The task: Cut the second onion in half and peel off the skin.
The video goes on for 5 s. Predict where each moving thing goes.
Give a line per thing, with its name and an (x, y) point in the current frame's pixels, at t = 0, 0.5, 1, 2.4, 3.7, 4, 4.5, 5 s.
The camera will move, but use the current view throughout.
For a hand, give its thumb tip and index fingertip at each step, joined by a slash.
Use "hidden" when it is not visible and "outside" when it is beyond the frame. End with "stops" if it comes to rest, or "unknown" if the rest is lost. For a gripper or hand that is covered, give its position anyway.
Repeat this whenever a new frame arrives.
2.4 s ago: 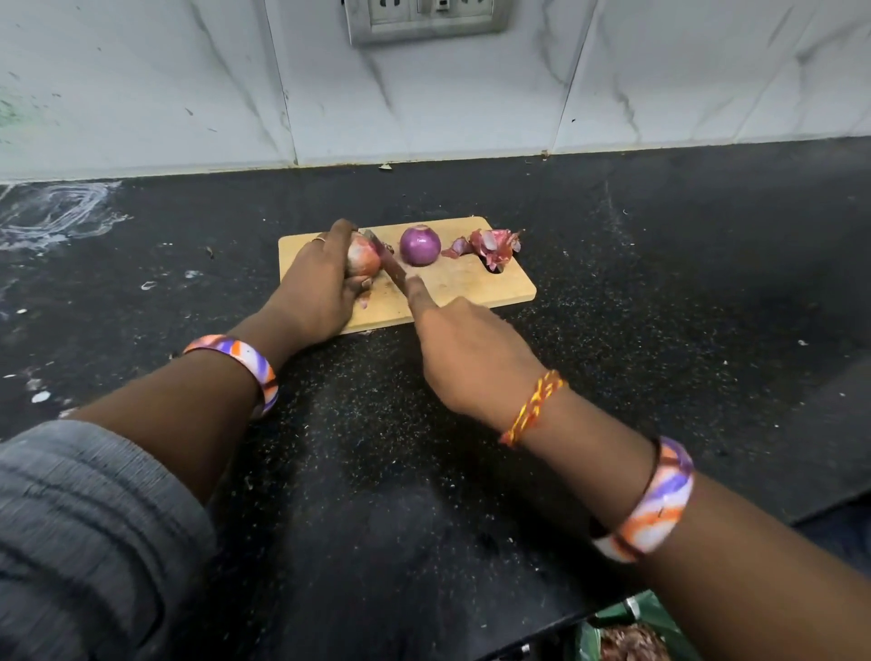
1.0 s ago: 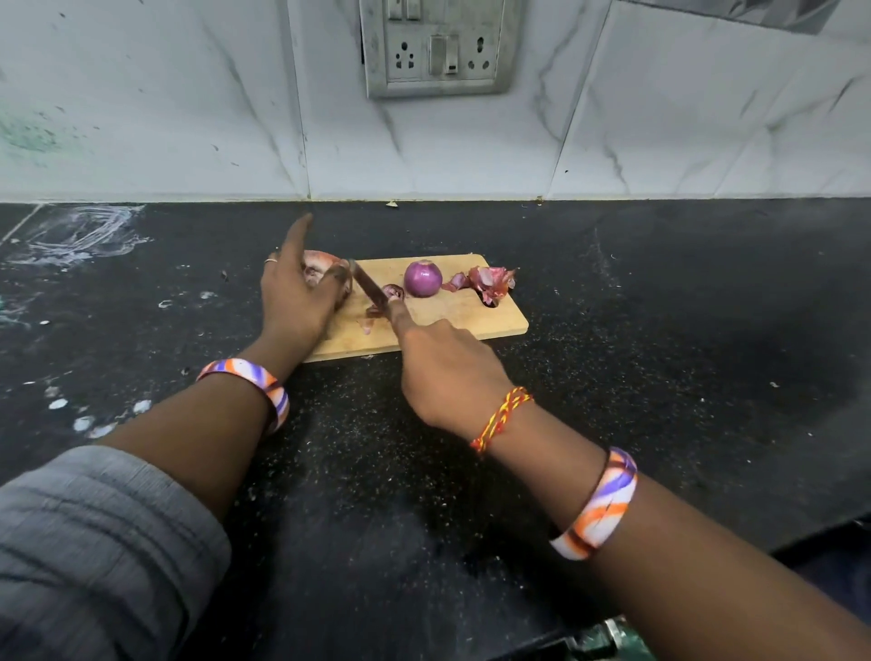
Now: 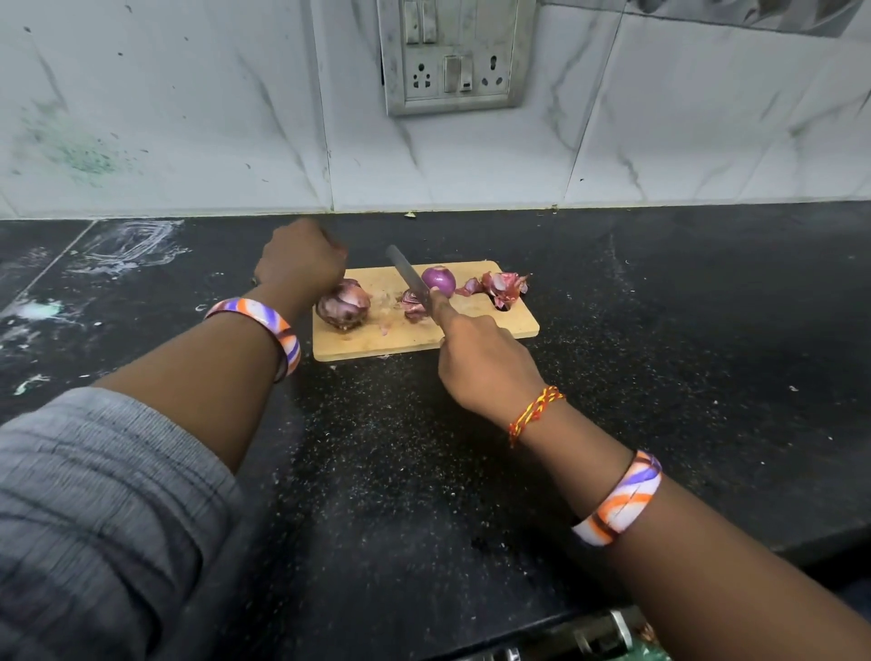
red onion: (343, 305) (354, 302) (366, 299) stops
black-handled knife: (419, 289) (429, 292) (424, 305) (397, 290) (391, 286) (397, 293) (394, 297) (388, 292)
left hand: (331, 251)/(327, 250) (363, 320)/(379, 300) (379, 316)/(368, 265) (367, 302)/(350, 268) stops
right hand: (449, 339)/(430, 275) (455, 337)/(438, 279) (443, 352)/(429, 292) (416, 356)/(408, 277) (409, 329)/(394, 283) (415, 329)/(392, 271) (405, 349)/(396, 286) (405, 363)/(395, 286)

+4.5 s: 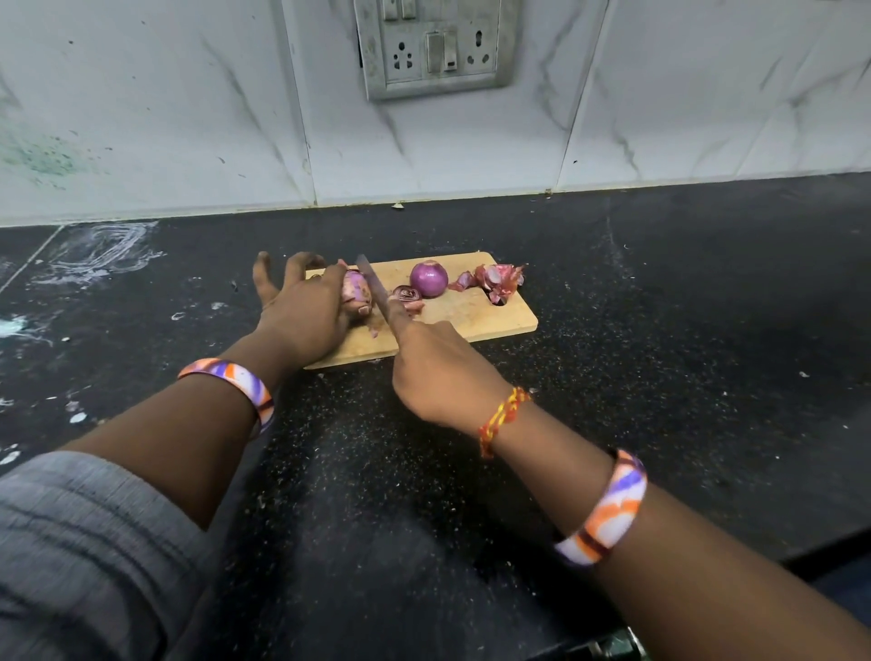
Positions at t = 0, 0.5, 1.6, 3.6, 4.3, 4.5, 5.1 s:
red onion: (354, 292) (353, 292) (352, 290) (343, 291) (339, 287) (327, 288) (325, 288)
black-handled knife: (381, 298) (375, 293) (373, 285) (380, 322) (425, 299) (453, 328) (427, 339)
left hand: (349, 300)/(340, 259) (349, 300)/(338, 264) (346, 296)/(335, 275) (319, 254)/(310, 275) (320, 275)/(338, 263) (294, 277)/(319, 263) (286, 270)/(308, 259)
right hand: (395, 354)/(383, 285) (397, 368)/(382, 286) (391, 340)/(391, 325) (421, 363)/(414, 347) (475, 320)/(468, 303) (505, 334)/(486, 312) (484, 315)/(464, 306)

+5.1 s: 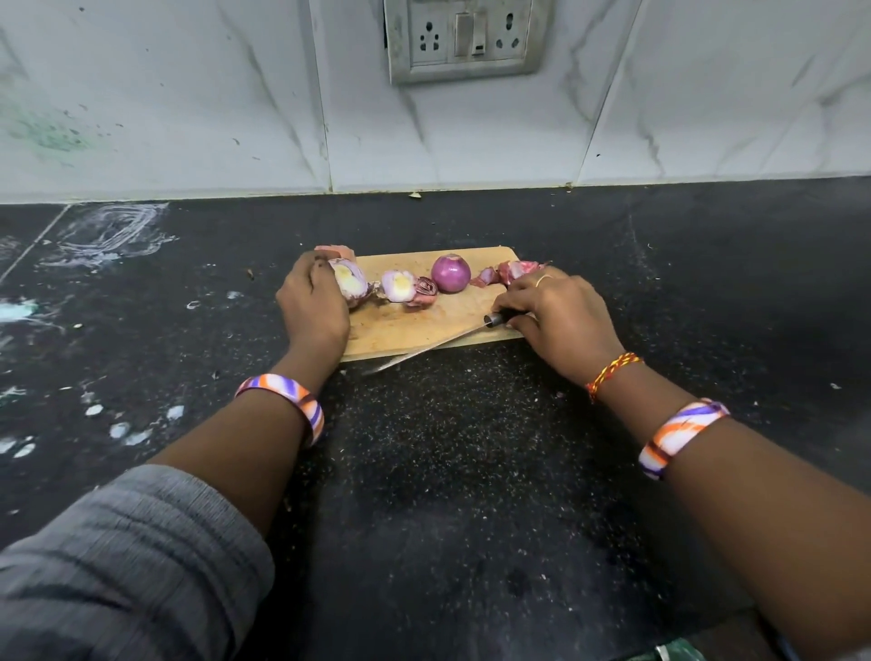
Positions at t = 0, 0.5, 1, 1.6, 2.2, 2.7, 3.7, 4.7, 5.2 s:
red onion: (347, 281) (365, 280) (361, 284) (371, 284) (386, 281) (378, 290) (390, 289) (390, 287) (397, 281)
black-handled knife: (452, 338) (419, 324) (469, 319) stops
left hand: (308, 261)/(330, 250) (335, 256)/(346, 252) (360, 264)/(350, 256) (352, 261)/(348, 257) (380, 279)/(371, 254) (334, 262)/(341, 268) (364, 280)/(378, 270) (373, 287)/(380, 268) (373, 270)/(375, 277)
right hand: (511, 315)/(490, 304) (473, 314)/(481, 296) (450, 296)/(465, 280) (369, 310)/(382, 246) (376, 295)/(391, 254) (361, 311)/(371, 264) (384, 316)/(390, 269) (383, 312)/(387, 270) (392, 299)/(401, 265)

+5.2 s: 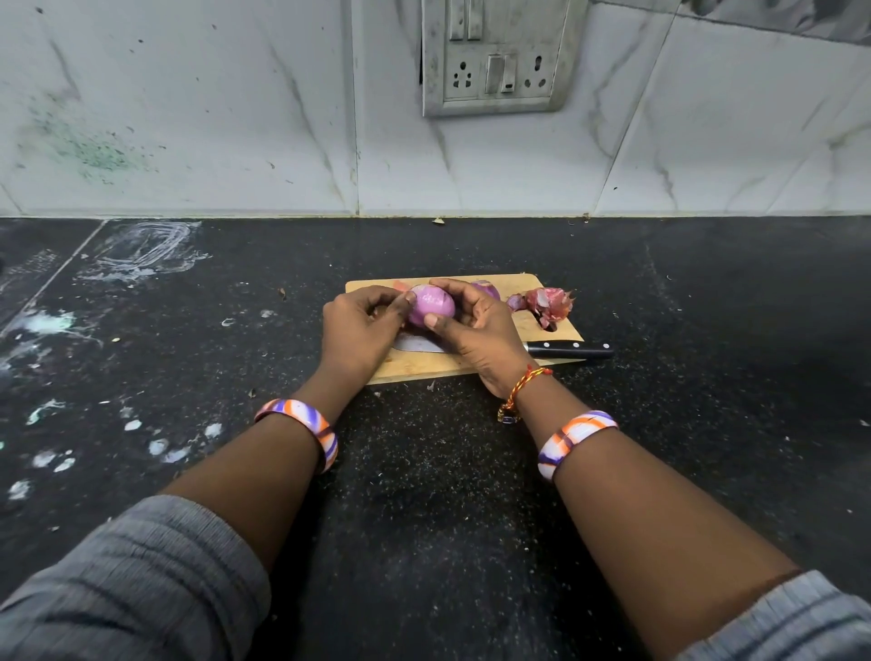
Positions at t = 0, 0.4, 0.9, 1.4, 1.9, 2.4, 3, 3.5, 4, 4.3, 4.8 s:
red onion: (430, 305) (427, 304) (450, 294) (449, 297) (451, 295) (433, 298) (435, 301) (434, 303) (462, 290) (463, 280) (481, 256)
left hand: (408, 294)/(409, 300) (387, 302)/(388, 311) (394, 307)/(410, 286) (392, 295)/(399, 304) (422, 308)/(414, 303) (413, 299)/(413, 315) (405, 303)/(410, 326) (403, 312)/(411, 312) (410, 308)/(406, 300) (415, 305)/(421, 268) (474, 268)/(463, 250)
right hand: (426, 323)/(434, 290) (418, 317)/(429, 289) (467, 277)/(451, 273) (475, 275)/(441, 298) (475, 268)/(443, 291) (437, 286)/(427, 287) (436, 289)/(436, 294) (434, 294)/(437, 297) (484, 279)/(444, 301) (479, 267)/(453, 279) (494, 252)/(478, 245)

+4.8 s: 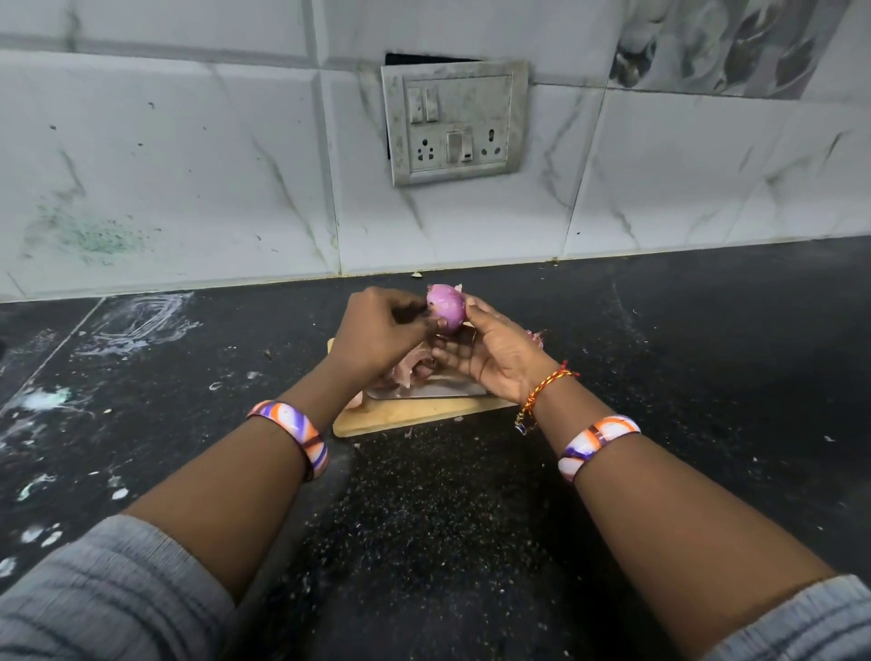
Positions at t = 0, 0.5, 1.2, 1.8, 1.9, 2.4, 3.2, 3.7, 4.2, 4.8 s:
red onion: (446, 307) (457, 307) (460, 318) (458, 320) (461, 320) (462, 322) (441, 327) (427, 320) (429, 319) (444, 326)
left hand: (440, 318)/(429, 302) (437, 313)/(442, 323) (447, 326)/(441, 327) (461, 321)/(435, 322) (464, 320)/(435, 325) (446, 306)/(447, 294) (435, 321)/(417, 325) (413, 298)/(415, 289) (397, 309)/(398, 310) (438, 307)/(432, 304)
right hand: (458, 302)/(443, 297) (465, 307)/(457, 293) (467, 313)/(460, 297) (451, 297)/(457, 293) (455, 299)/(457, 293) (469, 291)/(449, 303) (439, 298)/(438, 305) (424, 303)/(425, 295) (431, 296)/(428, 295) (442, 297)/(424, 308)

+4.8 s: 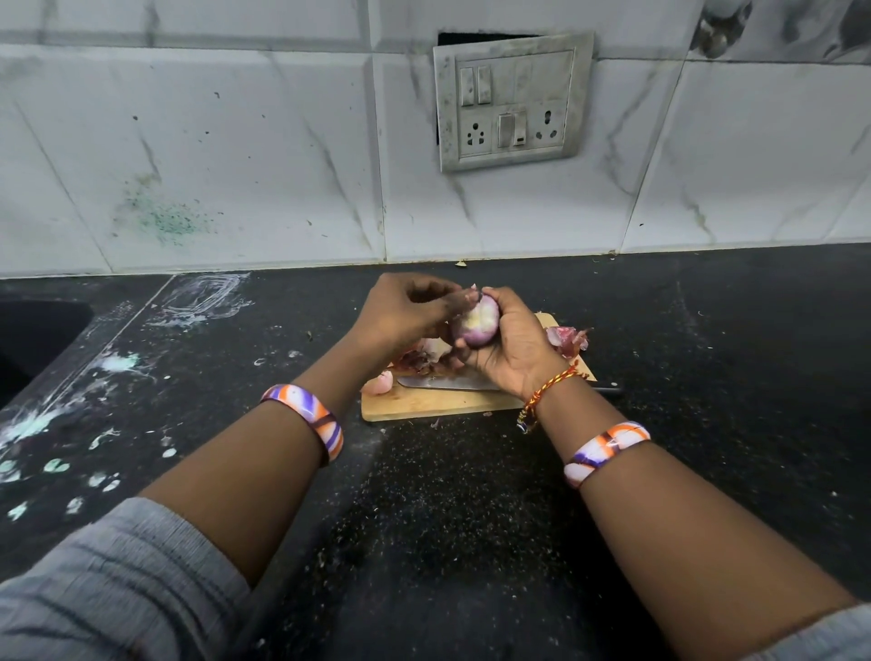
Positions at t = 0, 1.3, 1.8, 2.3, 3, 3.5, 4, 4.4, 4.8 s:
red onion: (476, 319) (483, 318) (502, 299) (488, 298) (502, 294) (502, 307) (506, 295) (505, 299) (514, 293)
left hand: (471, 298)/(466, 295) (414, 277)/(429, 265) (477, 271)/(468, 241) (476, 312)/(491, 266) (485, 297)/(494, 267) (499, 323)/(507, 276) (494, 301)/(496, 271) (486, 281)/(481, 281) (503, 294)/(501, 282)
right hand: (478, 288)/(457, 299) (480, 292)/(462, 278) (511, 276)/(476, 267) (495, 277)/(461, 289) (493, 318)/(490, 266) (509, 291)/(491, 279) (512, 280)/(497, 268) (512, 285)/(502, 273) (517, 282)/(509, 269)

